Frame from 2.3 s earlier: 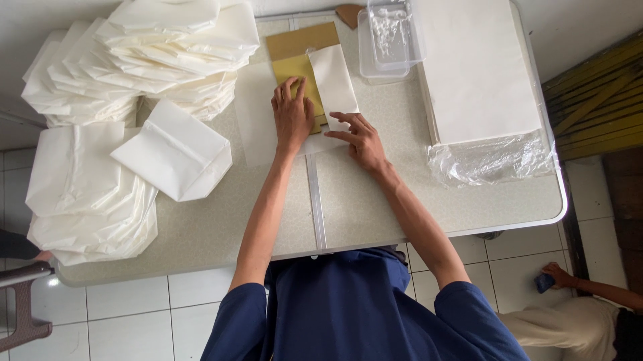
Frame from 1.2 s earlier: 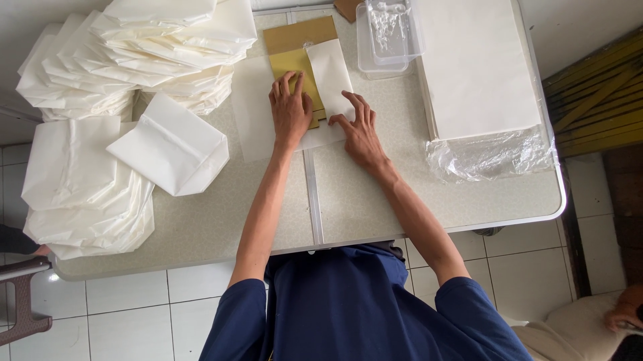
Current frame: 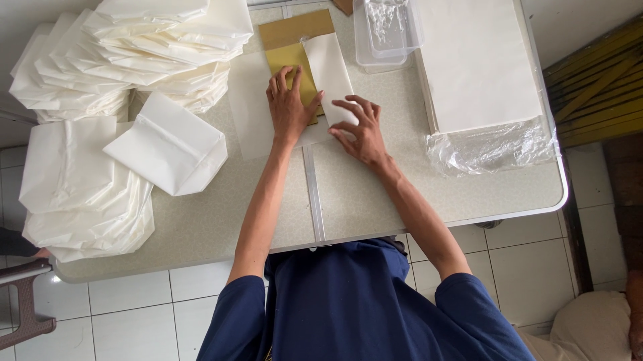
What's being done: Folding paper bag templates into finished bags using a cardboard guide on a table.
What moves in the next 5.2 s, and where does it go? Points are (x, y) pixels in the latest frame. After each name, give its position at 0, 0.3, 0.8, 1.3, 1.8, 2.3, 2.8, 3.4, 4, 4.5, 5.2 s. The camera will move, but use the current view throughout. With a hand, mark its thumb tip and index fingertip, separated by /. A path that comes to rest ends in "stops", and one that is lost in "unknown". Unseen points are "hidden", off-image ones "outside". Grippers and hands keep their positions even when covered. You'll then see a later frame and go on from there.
white paper sheet (bag template): (327, 82) (328, 80) (329, 82) (328, 79) (332, 100) (334, 107) (337, 110) (335, 111) (332, 107) (328, 105) (331, 109)
yellow-brown cardboard guide: (292, 57) (292, 57) (292, 57) (292, 57) (302, 71) (305, 66) (302, 55) stops
left hand: (322, 92)/(301, 70) (322, 90)/(301, 69) (323, 87)/(299, 67) (321, 86)/(299, 66) (317, 101)/(313, 85) (318, 106)/(316, 87) (319, 106)/(316, 87) (318, 106)/(315, 87) (316, 106)/(312, 86) (318, 105)/(312, 86) (265, 128)/(248, 122)
right hand: (326, 130)/(331, 128) (323, 134)/(331, 130) (326, 137)/(334, 133) (327, 126)/(330, 123) (354, 100)/(343, 82) (337, 76)/(323, 51) (338, 64)/(325, 48) (330, 69)/(327, 50) (367, 82)/(347, 45) (331, 108)/(331, 79) (343, 101)/(340, 66)

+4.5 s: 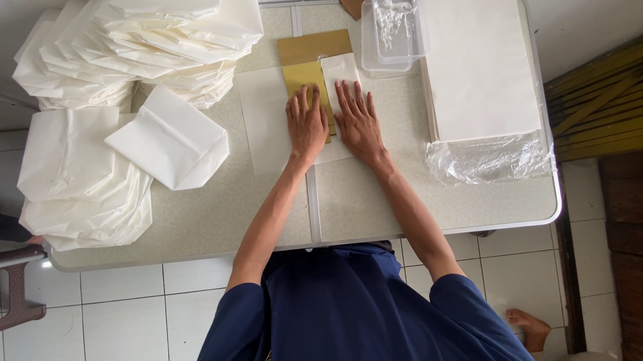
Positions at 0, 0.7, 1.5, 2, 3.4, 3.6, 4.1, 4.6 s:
yellow-brown cardboard guide: (307, 73) (307, 73) (307, 73) (307, 73) (307, 73) (307, 73) (317, 44) (314, 40)
left hand: (322, 108)/(317, 89) (268, 128)/(251, 120) (334, 126)/(326, 104) (289, 64)/(279, 42) (305, 67)/(304, 66) (304, 67)/(303, 66) (313, 88)/(310, 71) (329, 109)/(321, 85)
right hand: (335, 111)/(336, 83) (347, 104)/(346, 71) (344, 105)/(344, 75) (344, 103)/(347, 73) (340, 106)/(346, 73) (340, 106)/(346, 73) (339, 99)/(346, 70) (338, 95)/(344, 64)

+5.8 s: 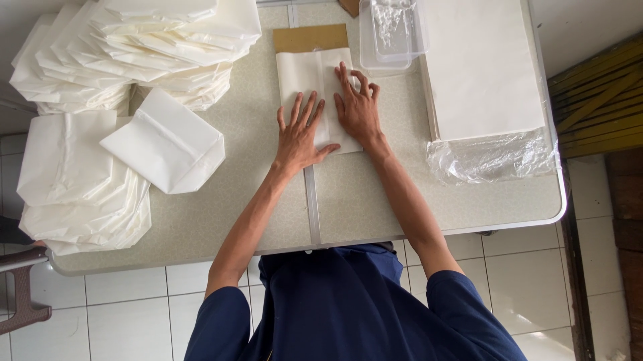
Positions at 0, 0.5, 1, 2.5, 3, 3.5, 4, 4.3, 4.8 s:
left hand: (341, 147)/(322, 101) (335, 87)/(319, 61) (328, 88)/(316, 62) (327, 89)/(312, 62) (329, 90)/(317, 63) (315, 80)/(317, 61) (330, 92)/(317, 54) (331, 98)/(318, 70) (339, 144)/(320, 101)

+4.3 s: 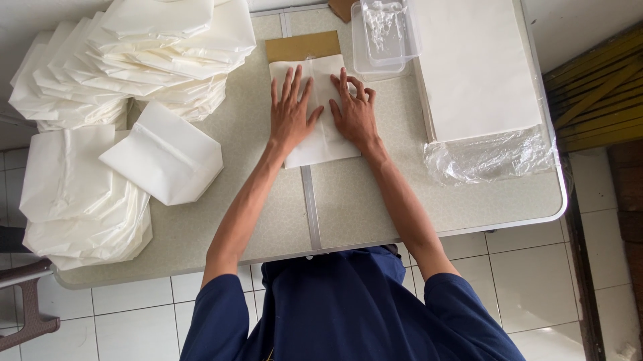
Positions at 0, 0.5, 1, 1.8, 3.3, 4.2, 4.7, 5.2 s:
white paper sheet (bag template): (316, 110) (314, 110) (316, 111) (319, 97) (319, 114) (320, 106) (323, 109) (319, 103)
yellow-brown cardboard guide: (302, 46) (302, 46) (299, 46) (309, 19) (300, 50) (309, 33) (304, 36) (309, 26)
left hand: (324, 105)/(311, 77) (335, 151)/(314, 108) (296, 118)/(275, 109) (287, 107)/(287, 93) (296, 116)/(281, 113) (288, 113)/(270, 92) (290, 114)/(272, 89) (294, 120)/(280, 94)
right hand: (330, 102)/(343, 69) (326, 108)/(337, 69) (346, 99)/(354, 76) (349, 94)/(369, 60) (350, 98)/(356, 76) (352, 94)/(367, 63) (357, 91)/(376, 60) (353, 92)/(369, 62)

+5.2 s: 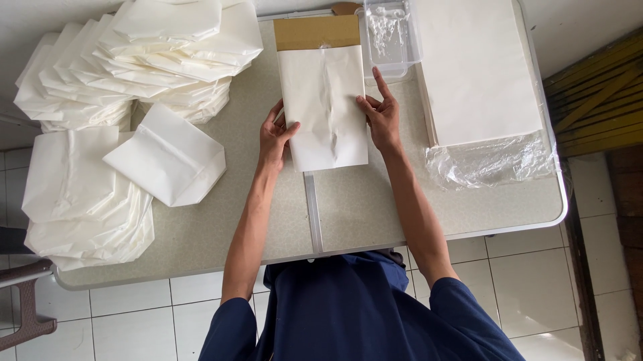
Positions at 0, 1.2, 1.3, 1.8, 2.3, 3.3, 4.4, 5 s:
yellow-brown cardboard guide: (318, 32) (312, 54) stops
left hand: (300, 124)/(286, 98) (314, 134)/(306, 105) (315, 134)/(305, 107) (343, 90)/(353, 75) (347, 87)/(352, 62) (319, 168)/(316, 149) (331, 166)/(330, 155) (287, 131)/(292, 122)
right hand: (358, 97)/(374, 68) (338, 112)/(343, 82) (337, 113)/(345, 82) (337, 111)/(353, 80) (341, 160)/(354, 127) (334, 161)/(323, 143) (338, 147)/(318, 133) (334, 129)/(318, 99)

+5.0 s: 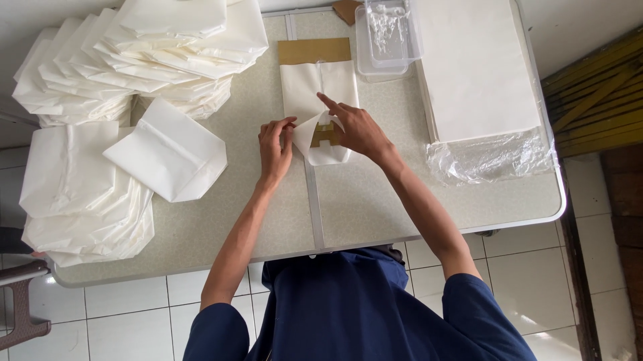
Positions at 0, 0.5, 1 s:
left hand: (289, 127)/(294, 119) (288, 142)/(291, 125) (284, 139)/(288, 119)
right hand: (336, 126)/(320, 95) (334, 153)/(310, 118) (320, 135)/(299, 130)

